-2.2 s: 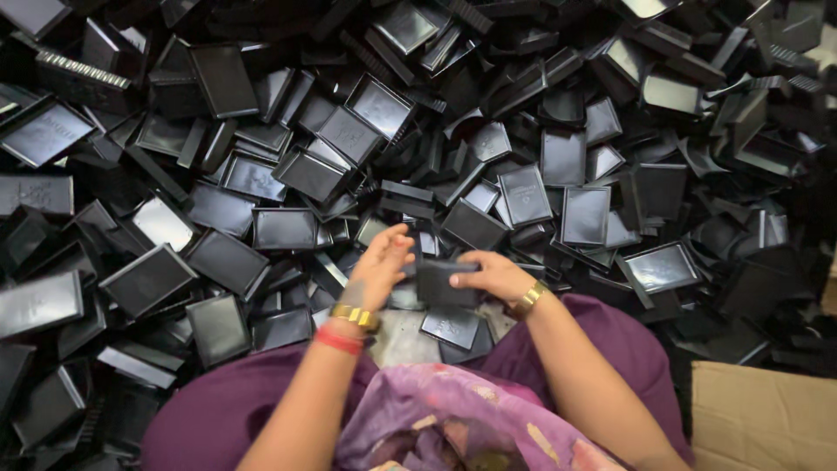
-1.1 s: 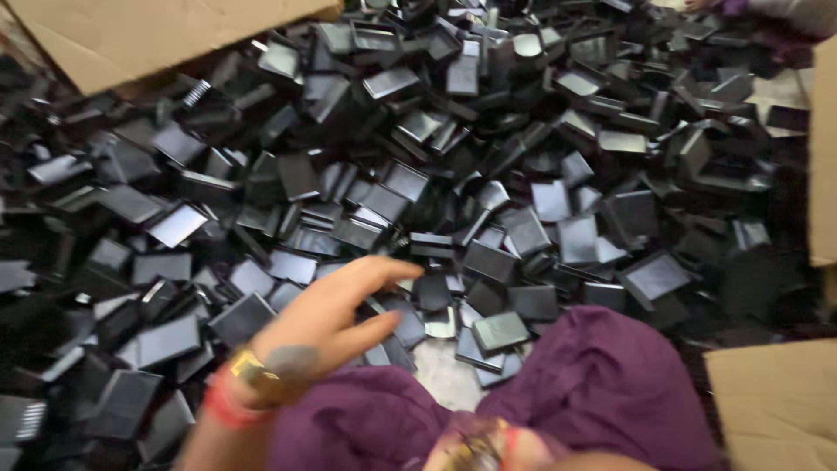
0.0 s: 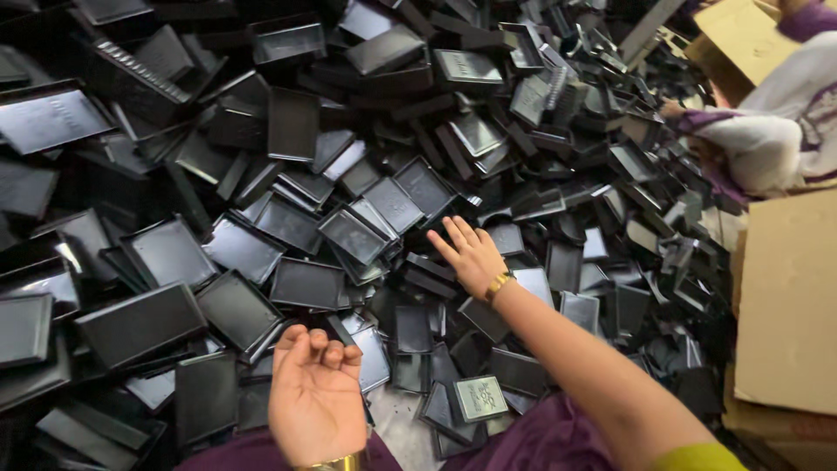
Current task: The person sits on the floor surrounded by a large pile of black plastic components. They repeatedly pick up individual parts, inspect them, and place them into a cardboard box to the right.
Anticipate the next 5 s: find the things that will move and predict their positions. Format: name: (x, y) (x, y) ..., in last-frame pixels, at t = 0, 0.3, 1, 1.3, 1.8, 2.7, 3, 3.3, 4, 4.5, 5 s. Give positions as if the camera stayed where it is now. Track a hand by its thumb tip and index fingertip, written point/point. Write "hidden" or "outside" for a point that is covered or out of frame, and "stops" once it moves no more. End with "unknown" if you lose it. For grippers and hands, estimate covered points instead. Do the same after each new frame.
black plastic part: hidden hidden hidden hidden hidden (238, 341) (248, 178) (386, 245) hidden hidden hidden
black plastic case half: hidden hidden hidden hidden hidden hidden hidden hidden hidden (369, 346) (441, 353)
black ribbed plastic case half: hidden hidden hidden hidden hidden hidden hidden hidden hidden (452, 355) (469, 359)
left hand: (298, 342)/(298, 332) (333, 341)/(333, 332) (55, 409)/(61, 401) outside outside/(267, 434) (244, 375)/(206, 328) (276, 191)/(224, 133) (387, 264)/(360, 231) (375, 358)/(360, 328) (384, 348)/(366, 302) (460, 383)/(436, 325)
right hand: (456, 258)/(429, 230) (431, 236)/(407, 219) (487, 272)/(470, 239) (479, 294)/(502, 231) (424, 367)/(406, 335) (408, 405)/(393, 360) (413, 400)/(407, 353) (423, 395)/(425, 361) (487, 337)/(529, 313) (443, 387)/(481, 339) (475, 364)/(468, 341)

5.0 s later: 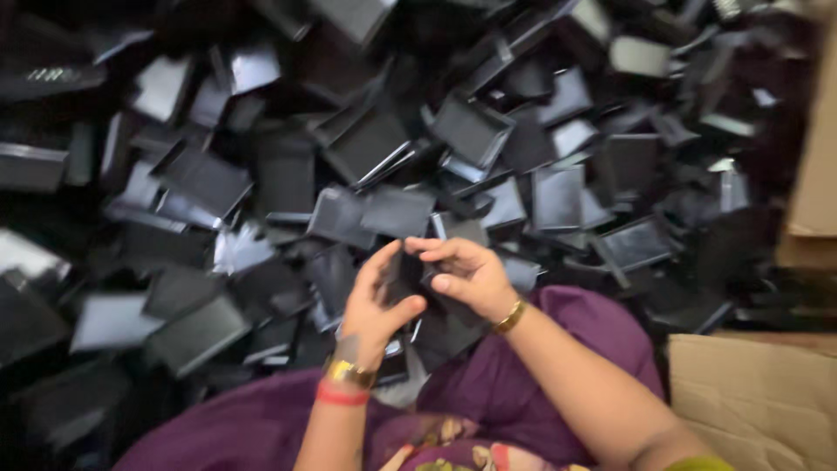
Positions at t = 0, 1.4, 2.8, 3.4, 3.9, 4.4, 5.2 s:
black plastic case half: (403, 275) (403, 279) (385, 333) (442, 356) (429, 368) stops
black ribbed plastic case half: (429, 277) (404, 265) hidden hidden hidden hidden hidden
black plastic case half: hidden hidden hidden hidden (362, 278) (343, 269) (379, 260)
left hand: (421, 305)/(394, 247) (396, 273)/(378, 254) (384, 287)/(365, 271) (446, 318)/(406, 288) (408, 301)/(373, 280) (350, 280)/(331, 261) (395, 254)/(372, 228)
right hand: (435, 281)/(426, 257) (423, 277)/(422, 248) (448, 330)/(418, 298) (421, 319)/(441, 301) (416, 284)/(426, 296) (413, 274)/(408, 235) (434, 257)/(436, 244)

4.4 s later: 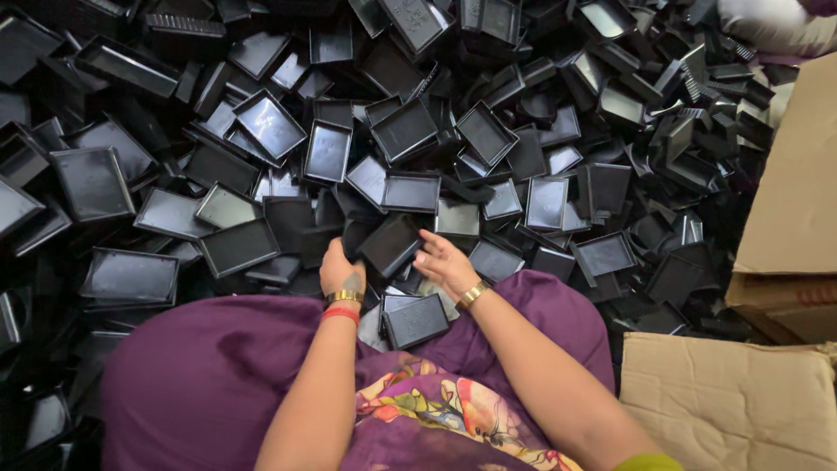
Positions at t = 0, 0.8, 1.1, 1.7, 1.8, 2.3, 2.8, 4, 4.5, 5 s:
black ribbed plastic case half: hidden (419, 236) (504, 195) (472, 194) (442, 209) (414, 228) (424, 317) (423, 330) stops
black plastic case half: (353, 241) (387, 236) (400, 247) (396, 238) (401, 211) (406, 237) hidden hidden hidden hidden
left hand: (357, 251)/(344, 232) (402, 232)/(387, 207) (413, 259)/(396, 218) (414, 249)/(387, 214) (415, 232)/(390, 200) (419, 229)/(387, 208) (400, 272)/(383, 273) (379, 219)/(384, 209) (387, 222)/(374, 209) (392, 216)/(387, 228)
right hand: (415, 250)/(416, 223) (435, 244)/(438, 236) (509, 218)/(517, 193) (461, 221)/(485, 200) (462, 241)/(465, 214) (429, 273)/(431, 238) (449, 307)/(433, 288) (440, 251)/(444, 223) (428, 245)/(422, 224) (431, 254)/(427, 233)

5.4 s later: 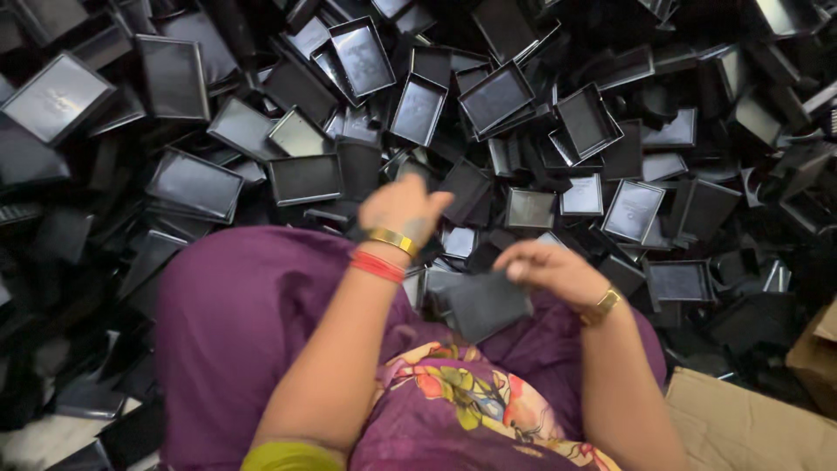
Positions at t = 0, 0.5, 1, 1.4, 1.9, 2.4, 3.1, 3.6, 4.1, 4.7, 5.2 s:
black ribbed plastic case: (487, 305) (482, 344) (482, 344) (482, 344) (482, 344) (482, 344) hidden hidden hidden hidden hidden
black ribbed plastic case half: hidden (347, 166) (469, 197) (487, 201) (472, 205) hidden hidden hidden hidden hidden hidden
black plastic case half: hidden (544, 230) (536, 175) (502, 192) (486, 197) (487, 244) (498, 359) stops
black ribbed plastic case half: hidden hidden hidden hidden hidden hidden hidden (513, 254) (517, 205) (506, 216) (486, 221)
black plastic case half: hidden hidden hidden hidden hidden hidden hidden (351, 196) (486, 205) (460, 202) (469, 222)
left hand: (442, 199)/(413, 202) (375, 206)/(353, 195) (474, 226)/(459, 169) (483, 230)/(479, 168) (481, 213)/(456, 174) (424, 173)/(392, 173) (357, 194)/(327, 160) (383, 214)/(358, 200) (499, 237)/(481, 196) (478, 225)/(453, 185) (473, 218)/(446, 181)
right hand: (508, 267)/(497, 263) (530, 224)/(536, 211) (539, 200)/(554, 183) (499, 222)/(507, 184) (482, 242)/(488, 205) (505, 257)/(502, 231) (482, 264)/(481, 221) (521, 225)/(503, 223) (513, 235)/(512, 194) (503, 242)/(500, 200) (478, 259)/(490, 211)

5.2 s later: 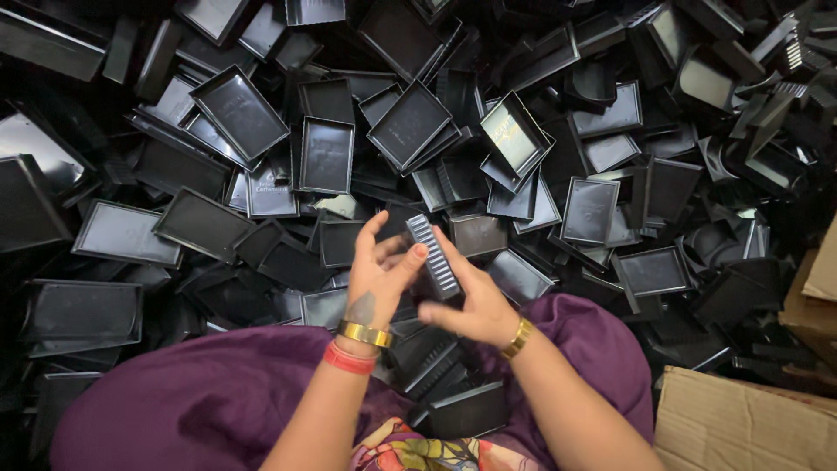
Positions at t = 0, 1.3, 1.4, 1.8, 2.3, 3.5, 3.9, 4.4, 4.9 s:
black ribbed plastic case half: (433, 255) (422, 349) stops
black ribbed plastic case half: hidden (404, 225) (423, 212) (439, 249) (449, 254) (461, 255) (488, 449) (493, 438) (493, 438)
black plastic case half: hidden (480, 244) (456, 257) (455, 258) (477, 257) hidden hidden hidden hidden
left hand: (420, 252)/(386, 212) (382, 231)/(370, 216) (424, 245)/(408, 214) (441, 263)/(421, 232) (459, 291)/(442, 212) (410, 224)/(403, 212) (378, 262)/(373, 247) (382, 227)/(369, 206) (373, 242)/(368, 205)
right hand: (434, 297)/(438, 237) (481, 247)/(479, 231) (481, 245)/(472, 234) (460, 256)/(445, 230) (500, 259)/(480, 220) (494, 267)/(496, 238) (495, 444)/(492, 404) (500, 209)/(505, 186) (486, 229)/(514, 182)

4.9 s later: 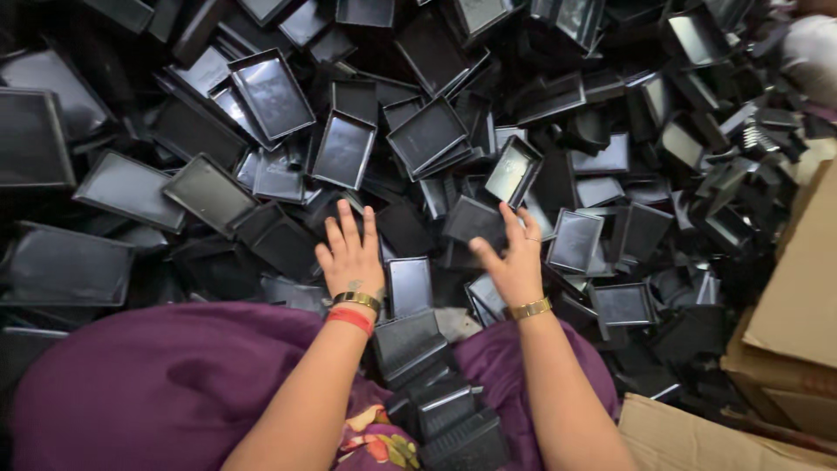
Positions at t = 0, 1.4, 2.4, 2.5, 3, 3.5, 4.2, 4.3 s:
black ribbed plastic case: hidden (435, 243) (431, 423) (422, 428) hidden hidden hidden hidden
black ribbed plastic case half: hidden hidden hidden hidden (429, 237) (393, 232) (379, 215) (401, 217)
black ribbed plastic case half: hidden hidden (465, 243) (480, 232) (471, 241) hidden hidden hidden
black plastic part: hidden hidden hidden hidden hidden (487, 215) (480, 218) (477, 240)
left hand: (366, 243)/(367, 206) (426, 247)/(399, 197) (480, 402)/(467, 365) (477, 419)/(475, 374) (455, 261)/(421, 207) (356, 209)/(358, 204) (403, 215)/(367, 184) (426, 231)/(400, 188)
right hand: (476, 246)/(508, 205) (452, 255)/(445, 229) (500, 221)/(495, 216) (481, 226)/(493, 208) (460, 254)/(449, 239) (473, 241)/(489, 203) (464, 246)/(490, 211) (472, 252)/(487, 219)

